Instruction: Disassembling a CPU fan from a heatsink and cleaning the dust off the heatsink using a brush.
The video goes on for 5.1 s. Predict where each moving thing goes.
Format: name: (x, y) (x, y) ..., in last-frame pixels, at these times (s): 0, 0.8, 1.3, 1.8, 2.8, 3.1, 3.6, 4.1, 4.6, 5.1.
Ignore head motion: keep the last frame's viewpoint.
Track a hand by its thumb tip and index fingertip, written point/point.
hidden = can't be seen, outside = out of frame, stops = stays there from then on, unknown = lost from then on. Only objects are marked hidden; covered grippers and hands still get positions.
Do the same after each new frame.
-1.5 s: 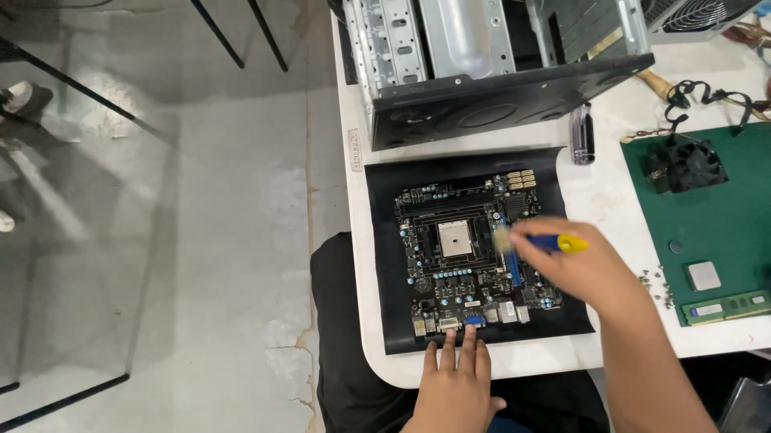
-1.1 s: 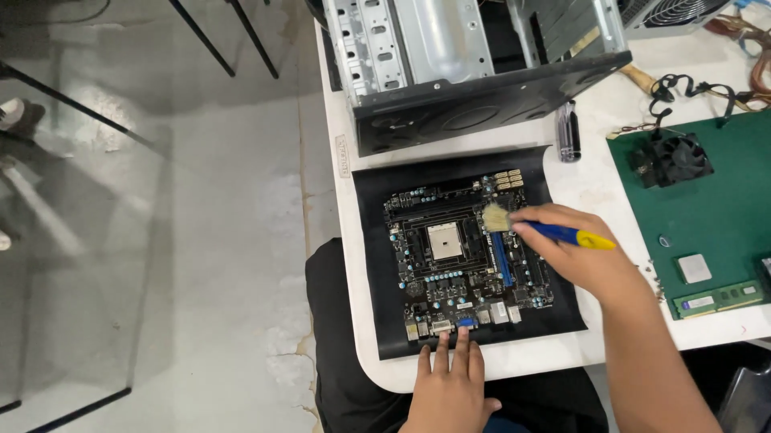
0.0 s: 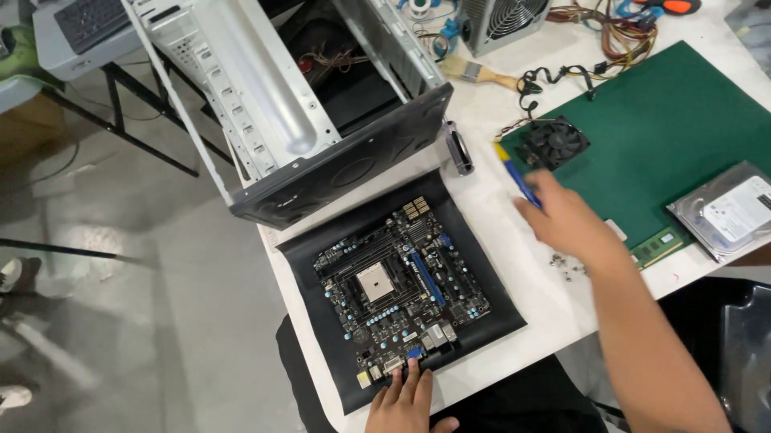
blue and yellow paintbrush: (528, 192) (484, 158) stops
black motherboard: (400, 289) (400, 289) (400, 289) (400, 289) (399, 289) (445, 272) (669, 156) (713, 116) (687, 114) (669, 115)
left hand: (464, 410)/(429, 371) (454, 419)/(429, 369) (452, 425)/(426, 372) (430, 417)/(414, 377) (318, 325)/(319, 318) (364, 308)/(367, 296) (615, 177)/(579, 179) (669, 123)/(656, 133) (663, 118)/(622, 135) (652, 119)/(607, 133)

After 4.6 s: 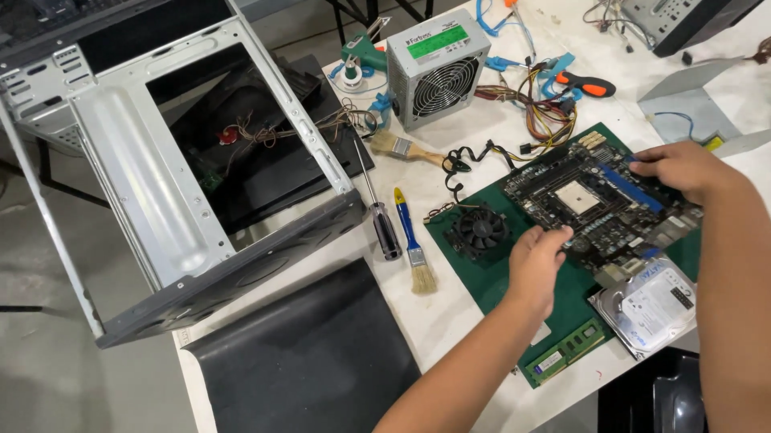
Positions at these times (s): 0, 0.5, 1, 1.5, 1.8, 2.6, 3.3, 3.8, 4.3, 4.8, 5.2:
black motherboard: (600, 204) (585, 203) (588, 206) (592, 207) (568, 206) stops
black CPU fan with heatsink: (479, 231) (479, 231) (479, 231) (479, 231) (477, 229) (347, 395) outside outside (289, 432) outside outside
screwdriver with dark clear handle: (381, 220) (381, 220) (381, 220) (381, 220) (381, 220) (381, 220) (381, 220) (381, 220) (384, 222) (509, 242) (317, 426)
left hand: (566, 229)/(537, 229) (557, 227)/(524, 225) (569, 239)/(533, 226) (569, 255)/(541, 240) (498, 254)/(451, 211) outside/(326, 373) outside outside outside/(246, 422) outside/(238, 430) outside
right hand: (629, 166)/(636, 160) (617, 161)/(622, 153) (624, 170)/(631, 160) (629, 173)/(643, 164) (631, 213)/(639, 188) outside/(366, 347) outside/(290, 400) (463, 349)/(473, 321) (362, 253)/(398, 237) (519, 251)/(529, 260) outside/(287, 432)

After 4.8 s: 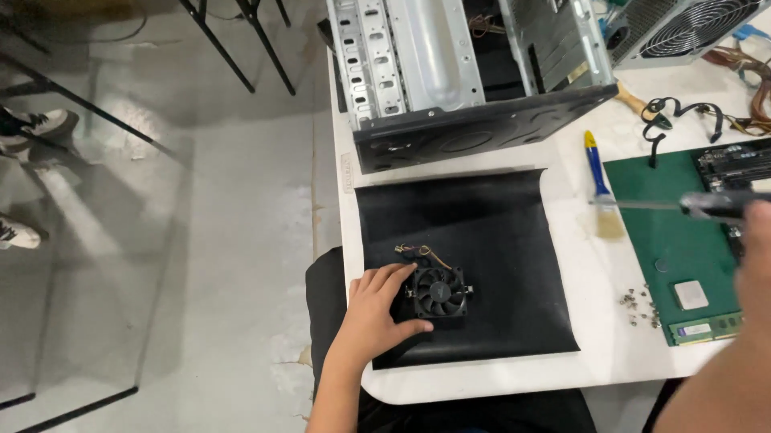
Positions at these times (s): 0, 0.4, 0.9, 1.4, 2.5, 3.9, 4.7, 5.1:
screwdriver with dark clear handle: (711, 204) (567, 266) (527, 253) (503, 239) (505, 259) (500, 258) (487, 253) (483, 248)
left hand: (432, 328)/(415, 269) (434, 329)/(412, 267) (443, 281)/(445, 255) (463, 269)/(484, 262) (469, 275)/(473, 262) (470, 278)/(472, 264) (474, 276)/(465, 269) (464, 269)/(473, 257)
right hand: (746, 209)/(739, 224) (575, 280)/(592, 245) (531, 264)/(539, 238) (517, 263)/(512, 213) (474, 294)/(505, 234) (500, 269)/(491, 221) (493, 286)/(469, 221) (507, 267)/(476, 216)

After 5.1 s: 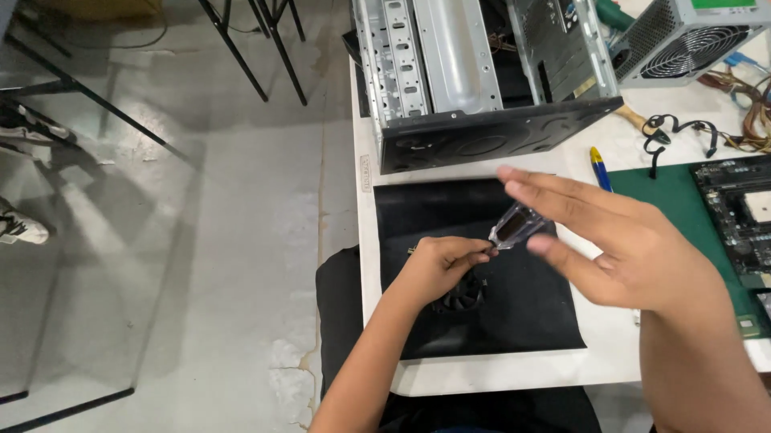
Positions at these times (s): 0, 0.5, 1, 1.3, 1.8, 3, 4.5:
screwdriver with dark clear handle: (513, 229) (530, 225) (518, 226) (517, 232) (519, 231) (464, 250) (454, 265)
left hand: (485, 259)/(494, 248) (497, 264)/(508, 236) (503, 267)/(502, 250) (512, 266)/(487, 258) (512, 272)/(493, 247) (440, 272)/(454, 262) (454, 327)/(435, 270)
right hand: (538, 241)/(515, 191) (506, 235)/(511, 192) (501, 232)/(508, 193) (500, 252)/(504, 191) (498, 243)/(510, 190) (443, 249)/(447, 214) (449, 279)/(454, 242)

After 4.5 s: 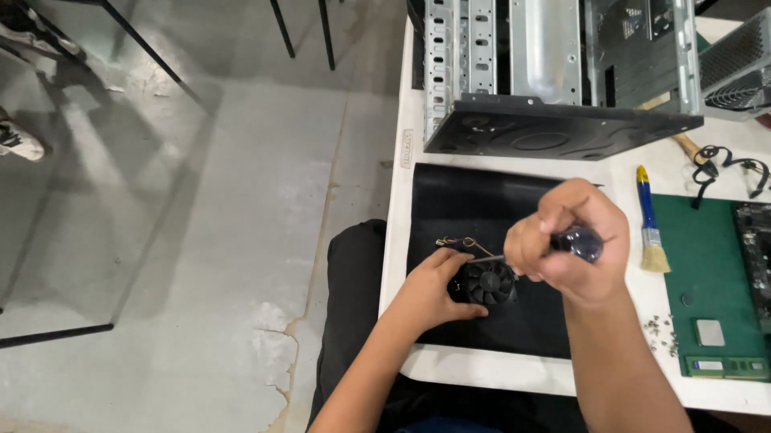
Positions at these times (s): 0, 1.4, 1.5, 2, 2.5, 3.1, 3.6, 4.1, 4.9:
black CPU fan with heatsink: (490, 283) (504, 267) (505, 270) (510, 262) (488, 261) (488, 270) (499, 269) (494, 269) (506, 269)
screwdriver with dark clear handle: (554, 247) (585, 263) (592, 268) (603, 271) (586, 246) (545, 241) (554, 228) (550, 245) (564, 246)
left hand: (483, 314)/(470, 254) (489, 298)/(515, 250) (488, 284)/(513, 244) (510, 300)/(517, 234) (481, 288)/(518, 242) (482, 291)/(508, 247) (478, 291)/(511, 241) (476, 292)/(519, 237) (511, 284)/(507, 259)
right hand: (552, 260)/(553, 222) (566, 275)/(594, 241) (572, 280)/(592, 242) (590, 282)/(598, 249) (555, 246)/(569, 242) (502, 251)/(511, 215) (553, 244)/(562, 192) (558, 256)/(545, 214) (560, 255)/(587, 221)

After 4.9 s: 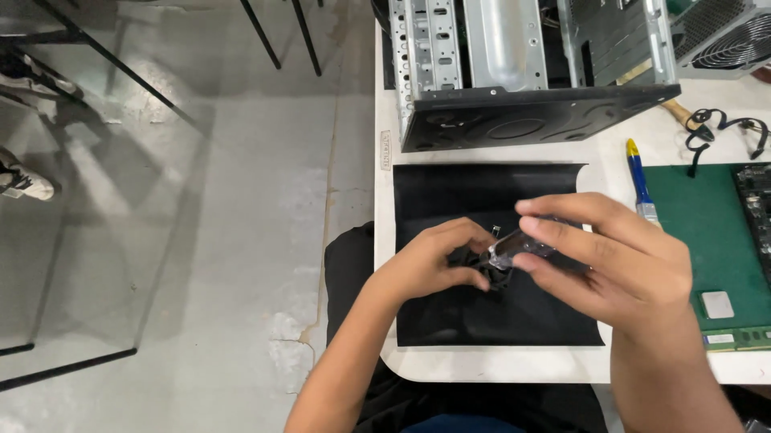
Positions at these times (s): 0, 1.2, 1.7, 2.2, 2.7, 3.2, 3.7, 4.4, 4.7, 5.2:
black CPU fan with heatsink: (489, 265) (490, 266) (490, 266) (490, 266) (490, 266) (490, 266) (504, 268) (504, 264) (512, 263) (530, 269)
screwdriver with dark clear handle: (514, 248) (526, 253) (527, 253) (548, 258) (586, 259) (600, 273) (636, 305) (612, 285) (641, 267) (618, 281)
left hand: (487, 284)/(480, 259) (496, 277)/(491, 266) (504, 281)/(488, 276) (501, 280)/(495, 271) (530, 286)/(529, 271) (546, 296)/(551, 283) (510, 300)/(521, 258) (508, 298)/(518, 262) (533, 300)/(538, 273) (540, 291)/(540, 286)
right hand: (514, 257)/(533, 221) (503, 258)/(517, 205) (492, 269)/(525, 204) (511, 271)/(548, 185) (570, 256)/(595, 203) (582, 278)/(596, 226) (598, 327)/(615, 316) (587, 291)/(602, 269) (611, 291)/(607, 289) (615, 290)/(616, 259)

